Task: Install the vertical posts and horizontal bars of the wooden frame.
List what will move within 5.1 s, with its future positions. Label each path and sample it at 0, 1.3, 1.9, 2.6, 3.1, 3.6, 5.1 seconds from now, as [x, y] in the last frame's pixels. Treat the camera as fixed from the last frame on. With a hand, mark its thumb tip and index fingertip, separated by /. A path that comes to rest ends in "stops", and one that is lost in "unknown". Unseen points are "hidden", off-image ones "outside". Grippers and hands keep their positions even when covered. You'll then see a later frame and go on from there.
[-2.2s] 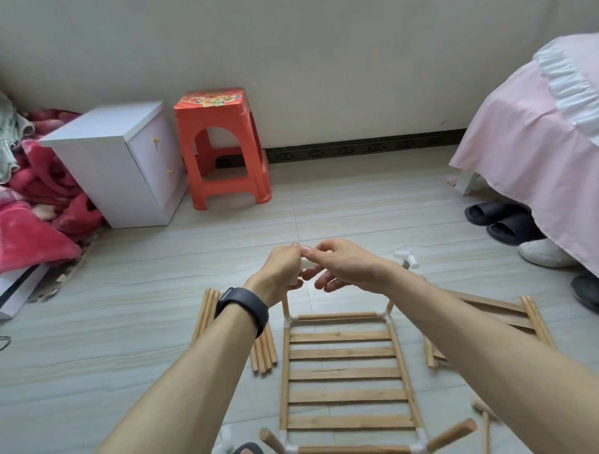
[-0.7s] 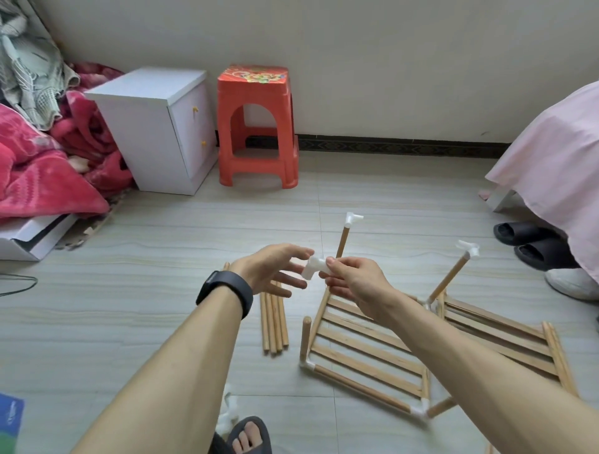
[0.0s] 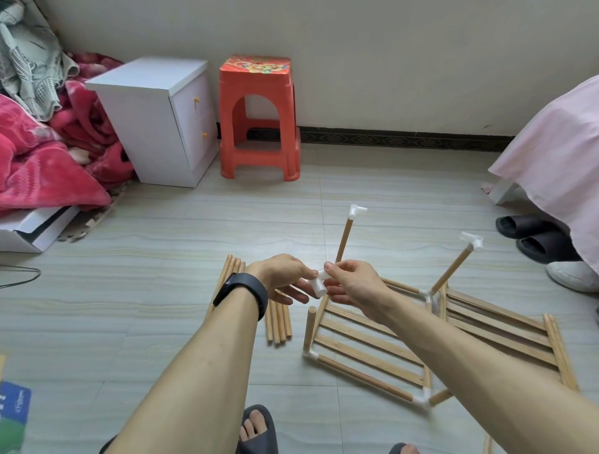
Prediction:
white plastic corner connector: [319, 284] [314, 308] [311, 290] [308, 296] [313, 297] [317, 309] [317, 309]
white plastic corner connector: hidden hidden hidden hidden [240, 354] [344, 246] [485, 340]
left hand: [315, 272]/[314, 281] [315, 308]/[307, 308] [211, 345]/[209, 345] [223, 374]/[222, 372] [238, 355]/[236, 348] [351, 236]/[340, 245] [483, 343]/[467, 344]
right hand: [324, 262]/[324, 271] [312, 317]/[318, 297] [296, 307]/[307, 305] [297, 315]/[307, 310] [302, 314]/[312, 310] [361, 272]/[368, 241] [488, 338]/[482, 347]

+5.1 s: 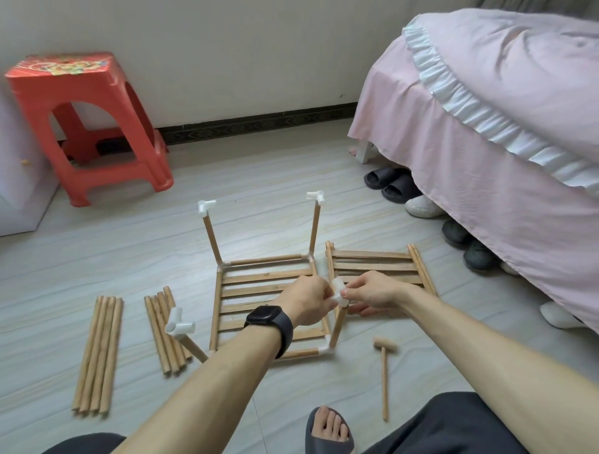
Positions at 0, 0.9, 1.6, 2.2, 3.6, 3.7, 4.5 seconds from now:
white plastic corner connector: [340, 293] [341, 305] [336, 295] [323, 280] [327, 281] [327, 281] [330, 289]
left hand: [337, 297]/[327, 303] [336, 310]/[333, 306] [191, 318]/[190, 307] [177, 326]/[178, 313] [179, 324]/[183, 302] [179, 325]/[184, 302] [89, 391]/[85, 370]
right hand: [342, 291]/[341, 300] [342, 303]/[343, 317] [331, 313]/[325, 302] [330, 293]/[321, 289] [330, 293]/[326, 290] [333, 292]/[326, 291] [126, 337]/[137, 310]

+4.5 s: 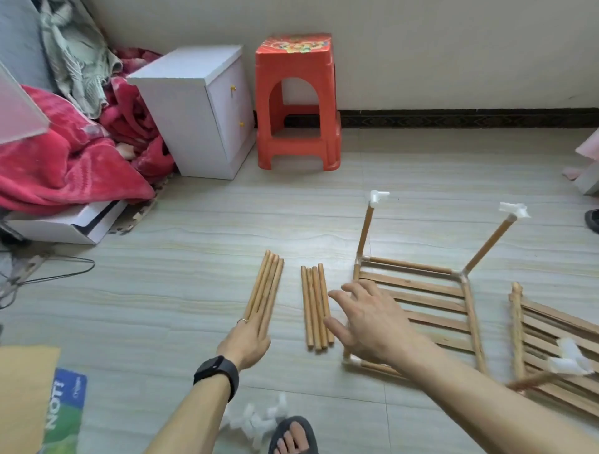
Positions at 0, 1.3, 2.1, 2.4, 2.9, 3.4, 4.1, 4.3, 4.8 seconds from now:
white plastic corner connector: hidden [360, 324] [364, 321] [362, 322] [353, 324] [362, 326] [377, 328] stops
white plastic corner connector: [569, 360] [569, 360] [569, 360] [569, 360] [569, 360] [567, 352] [537, 343] [545, 348] [551, 360]
long wooden rod: [266, 292] [436, 273] [476, 363] [465, 365] [454, 348] [447, 342] [437, 343] [437, 340] [433, 343]
left hand: [266, 337]/[262, 315] [348, 278]/[333, 271] [365, 293]/[354, 309] [363, 293]/[352, 309] [351, 296]/[340, 308] [362, 295]/[348, 290] [567, 372]/[547, 345] [563, 368]/[545, 348] [558, 366]/[547, 353]
right hand: [325, 314]/[330, 289] [400, 245]/[379, 271] [429, 332]/[428, 342] [422, 334]/[423, 344] [399, 326]/[398, 333] [589, 358]/[546, 378] [559, 340]/[568, 370] [572, 342]/[543, 363] [592, 354]/[552, 365]

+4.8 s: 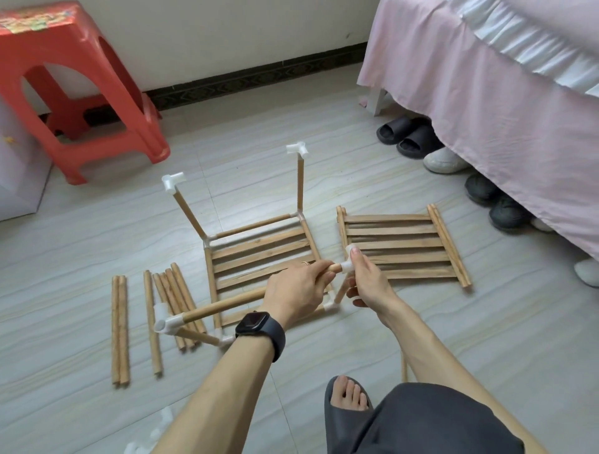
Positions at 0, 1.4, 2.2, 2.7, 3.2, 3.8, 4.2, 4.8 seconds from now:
slatted wooden frame with posts: [264, 271] [264, 271] [282, 277] [319, 265] [271, 276] [272, 302] [275, 296] [267, 273]
white plastic corner connector: [167, 321] hidden [190, 297] [316, 256] [323, 188] [301, 186] [266, 174] [266, 174]
white plastic corner connector: [348, 260] [340, 258] [330, 173] [206, 123] [150, 200] [184, 200] [179, 181] [179, 181]
long wooden rod: [255, 295] [266, 287] [276, 229] [280, 182] [254, 189] [257, 189] [245, 168] [245, 168]
left hand: [332, 267]/[332, 260] [177, 306]/[179, 307] [170, 254]/[185, 274] [161, 233]/[145, 215] [195, 333]/[177, 327] [167, 327]/[166, 337] [174, 318]/[176, 329] [172, 309]/[159, 299]
right hand: [355, 246]/[342, 265] [342, 247]/[338, 260] [266, 220]/[257, 221] [256, 172]/[254, 178] [227, 194]/[235, 195] [244, 209]/[248, 188] [285, 279]/[295, 265] [319, 256]/[315, 254]

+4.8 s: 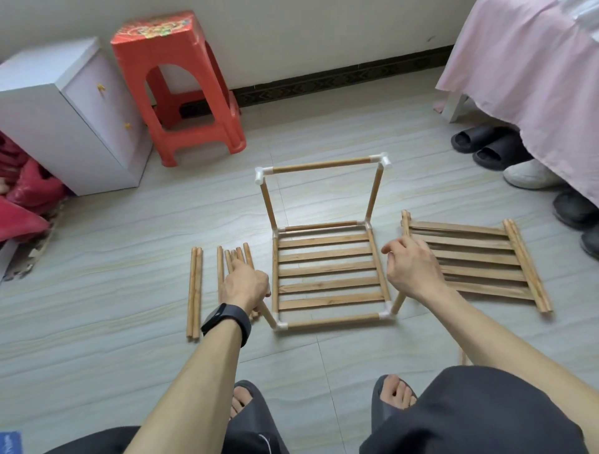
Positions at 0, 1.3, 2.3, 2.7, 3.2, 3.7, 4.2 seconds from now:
long wooden rod: [197, 293] [190, 280] [239, 186] [345, 258] [341, 283] [341, 293] [353, 279]
left hand: [251, 278]/[240, 268] [197, 316]/[183, 318] [210, 234]/[208, 235] [258, 261]/[237, 244] [256, 253]/[262, 264] [253, 254]/[261, 260] [253, 252]/[260, 258]
right hand: [390, 252]/[384, 250] [221, 285]/[240, 287] [218, 189]/[228, 211] [316, 245]/[306, 259] [325, 272]/[319, 277] [321, 281]/[315, 287] [324, 270]/[308, 271]

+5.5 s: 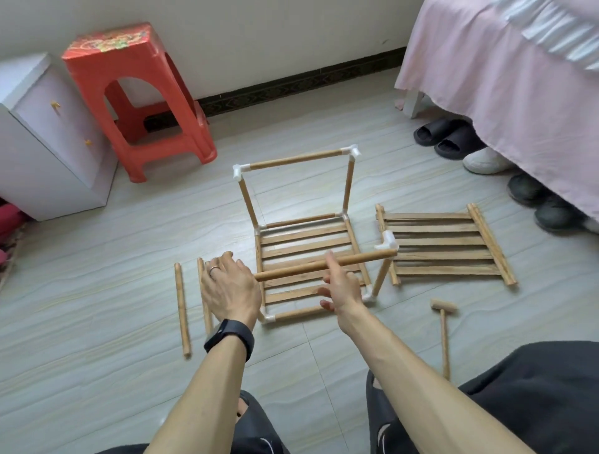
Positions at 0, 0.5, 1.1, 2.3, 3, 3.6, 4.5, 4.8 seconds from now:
long wooden rod: [325, 265] [306, 269] [303, 263] [320, 261] [313, 263] [313, 262] [318, 272] [323, 259]
left hand: [237, 260]/[228, 258] [396, 243]/[383, 234] [384, 236]/[380, 233] [249, 248]/[223, 233] [242, 266]/[241, 278] [242, 266]/[235, 269] [259, 275]/[254, 285] [279, 276]/[270, 276]
right hand: [330, 251]/[321, 270] [388, 229]/[377, 238] [400, 230]/[389, 235] [398, 230]/[383, 240] [373, 238]/[386, 245] [362, 235]/[385, 239] [341, 291]/[364, 269] [367, 248]/[375, 238]

